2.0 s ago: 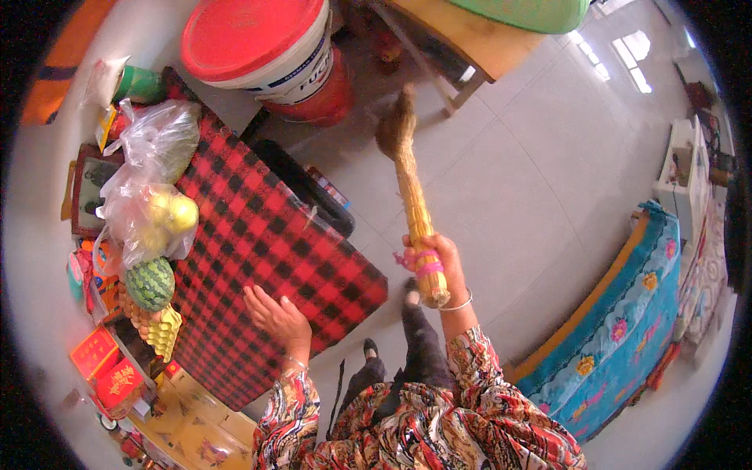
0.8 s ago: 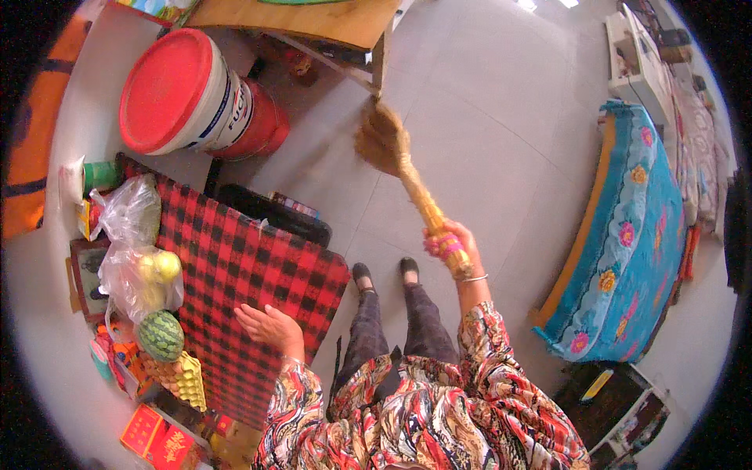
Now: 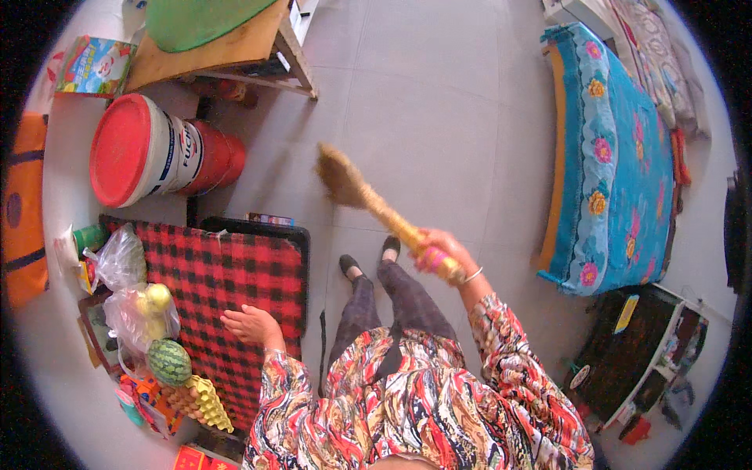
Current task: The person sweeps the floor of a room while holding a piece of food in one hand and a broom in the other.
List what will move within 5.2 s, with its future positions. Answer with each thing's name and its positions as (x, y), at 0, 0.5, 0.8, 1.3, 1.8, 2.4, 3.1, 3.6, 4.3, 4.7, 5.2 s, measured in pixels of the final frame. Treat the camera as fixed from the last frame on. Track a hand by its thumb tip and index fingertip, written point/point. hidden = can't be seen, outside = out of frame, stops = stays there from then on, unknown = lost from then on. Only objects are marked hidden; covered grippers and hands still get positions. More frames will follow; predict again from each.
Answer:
straw hand broom: (376, 206) (443, 197) (449, 239) (513, 210) (525, 317) (546, 221) (522, 259) (553, 200) (560, 282) (571, 223) (552, 272)
left hand: (243, 307)/(225, 313) (291, 276)/(252, 267) (291, 277)/(251, 266) (296, 281)/(261, 274) (342, 264)/(321, 274) (348, 211)/(338, 223) (339, 176)/(332, 186) (375, 177)/(367, 185) (404, 216)/(398, 222) (425, 211)/(417, 214) (379, 212)/(373, 217)
right hand: (422, 240)/(410, 235) (470, 262)/(463, 240) (490, 283)/(478, 266) (532, 289)/(523, 267) (519, 347)/(508, 345) (536, 248)/(529, 248) (519, 277)/(506, 275) (546, 240)/(537, 233) (544, 294)/(539, 295) (562, 268)/(555, 261) (539, 290)/(535, 289)

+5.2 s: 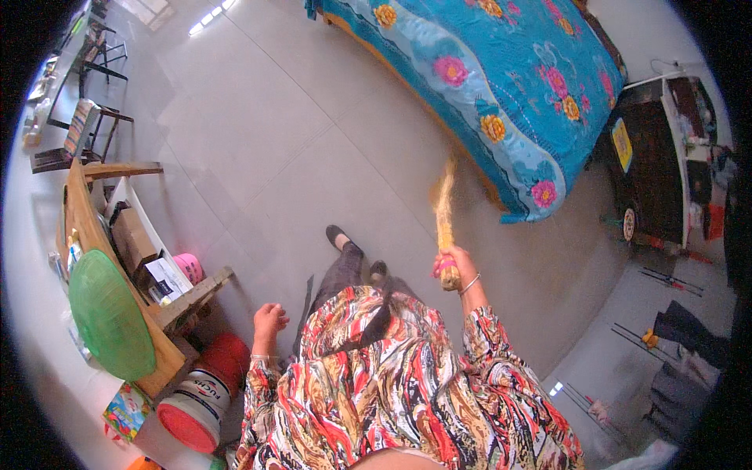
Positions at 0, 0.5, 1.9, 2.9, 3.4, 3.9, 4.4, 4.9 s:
straw hand broom: (444, 221) (380, 207) (394, 196) (327, 170) (250, 234) (252, 303) (290, 337) (256, 338)
left hand: (277, 304)/(280, 307) (267, 294)/(268, 295) (272, 304)/(275, 305) (269, 346)/(273, 344) (290, 367)/(293, 363) (293, 371)/(297, 367) (310, 386)/(313, 383) (314, 391)/(318, 387)
right hand: (439, 250)/(439, 248) (404, 261)/(402, 254) (387, 238)/(393, 235) (330, 214)/(335, 215) (283, 276)/(285, 262) (292, 334)/(289, 320) (313, 341)/(316, 331) (287, 355)/(284, 343)

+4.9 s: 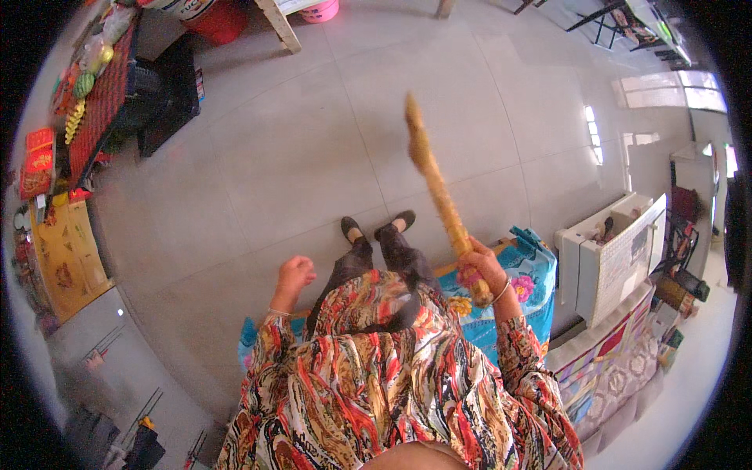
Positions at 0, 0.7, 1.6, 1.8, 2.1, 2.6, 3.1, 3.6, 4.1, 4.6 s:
straw hand broom: (439, 194) (411, 184) (357, 152) (427, 143) (431, 152) (421, 191) (407, 179) (420, 54) outside outside
left hand: (309, 261)/(311, 262) (294, 275)/(297, 275) (297, 294)/(300, 295) (301, 287)/(305, 288) (313, 293)/(317, 294) (302, 286)/(305, 286) (297, 280)/(300, 282) (330, 169)/(336, 178) (447, 14)/(444, 21) unknown
right hand: (462, 254)/(459, 241) (439, 223)/(430, 222) (396, 178)/(388, 185) (452, 180)/(443, 181) (450, 211)/(446, 201) (451, 237)/(441, 232) (442, 261)/(430, 237) (458, 102)/(450, 98) (563, 18)/(554, 17) outside

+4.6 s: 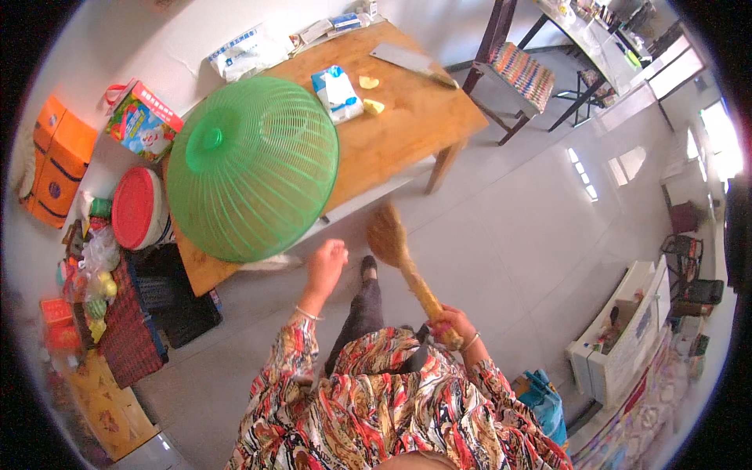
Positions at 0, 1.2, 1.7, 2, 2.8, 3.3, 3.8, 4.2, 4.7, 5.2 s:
straw hand broom: (411, 274) (406, 128) (393, 133) (410, 120) (491, 167) (516, 168) (533, 173) (558, 175) (551, 116) (533, 58)
pale yellow fruit piece: (369, 82) (375, 79) (436, 142) (455, 249) hidden hidden hidden (469, 242) (459, 141) (474, 111)
left hand: (343, 249)/(343, 246) (375, 28)/(374, 27) (413, 30)/(416, 28) outside (560, 71)/(574, 79) (566, 82)/(578, 89) (587, 93)/(592, 98) (605, 152)/(597, 149) (537, 77)/(535, 71) (521, 46)/(520, 41)
right hand: (436, 316)/(429, 307) (419, 149)/(419, 151) (413, 146)/(409, 148) (440, 150)/(435, 151) (511, 196)/(503, 196) (526, 195)/(521, 194) (541, 199)/(536, 198) (565, 205)/(560, 200) (556, 134)/(553, 135) (545, 67)/(540, 70)

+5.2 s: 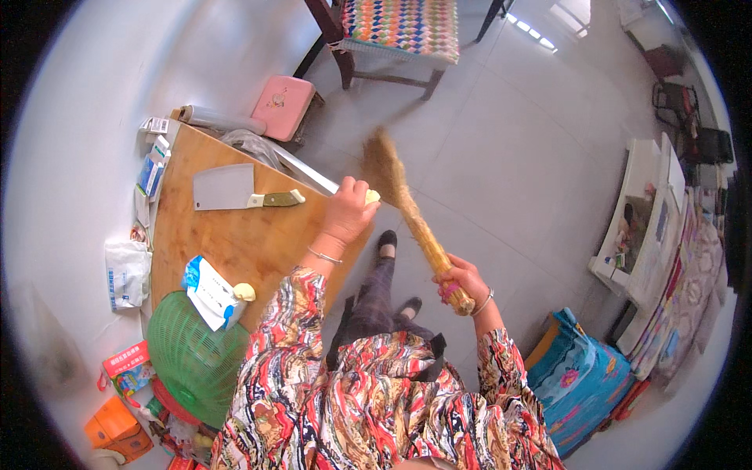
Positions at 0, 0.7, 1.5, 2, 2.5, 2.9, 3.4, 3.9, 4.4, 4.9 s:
straw hand broom: (412, 216) (370, 120) (534, 197) (571, 268) (529, 351) (547, 317) (590, 294) (564, 333) (598, 284) (582, 298)
pale yellow fruit piece: (371, 197) (369, 145) (432, 172) (474, 209) (476, 198) (486, 203) (492, 224) (486, 220) (497, 228) (490, 228)
left hand: (374, 205)/(364, 192) (375, 152)/(365, 139) (437, 178)/(429, 162) (478, 212)/(472, 200) (482, 200)/(474, 190) (491, 206)/(486, 196) (497, 226)/(490, 217) (492, 222)/(484, 212) (501, 229)/(495, 218) (496, 230)/(488, 219)
right hand: (442, 276)/(436, 257) (398, 152)/(391, 148) (545, 259)/(537, 240) (564, 310)/(560, 296) (525, 370)/(519, 364) (542, 326)/(536, 324) (585, 315)/(579, 306) (560, 350)/(554, 345) (594, 296)/(588, 292) (573, 322)/(568, 313)

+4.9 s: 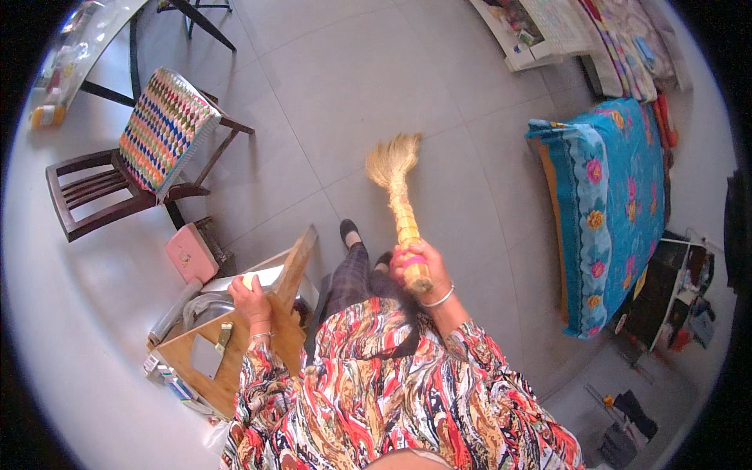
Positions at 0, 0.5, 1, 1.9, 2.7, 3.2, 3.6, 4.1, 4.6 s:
straw hand broom: (401, 208) (437, 180) (536, 278) (682, 135) (669, 116) (682, 134) (671, 112) (666, 101) (662, 72)
pale yellow fruit piece: (249, 281) (266, 286) (375, 286) (669, 119) (665, 102) (670, 117) (675, 117) (668, 109) (667, 89)
left hand: (253, 276)/(242, 278) (273, 282)/(259, 283) (381, 285)/(371, 281) (669, 121)/(667, 115) (666, 106)/(662, 98) (671, 119)/(668, 113) (676, 120)/(673, 113) (670, 113)/(665, 104) (669, 93)/(664, 85)
right hand: (411, 247)/(402, 238) (455, 217)/(439, 210) (529, 305)/(527, 296) (692, 162)/(685, 155) (681, 147)/(674, 142) (686, 154)/(683, 152) (678, 136)/(675, 136) (683, 141)/(670, 130) (677, 107)/(671, 101)

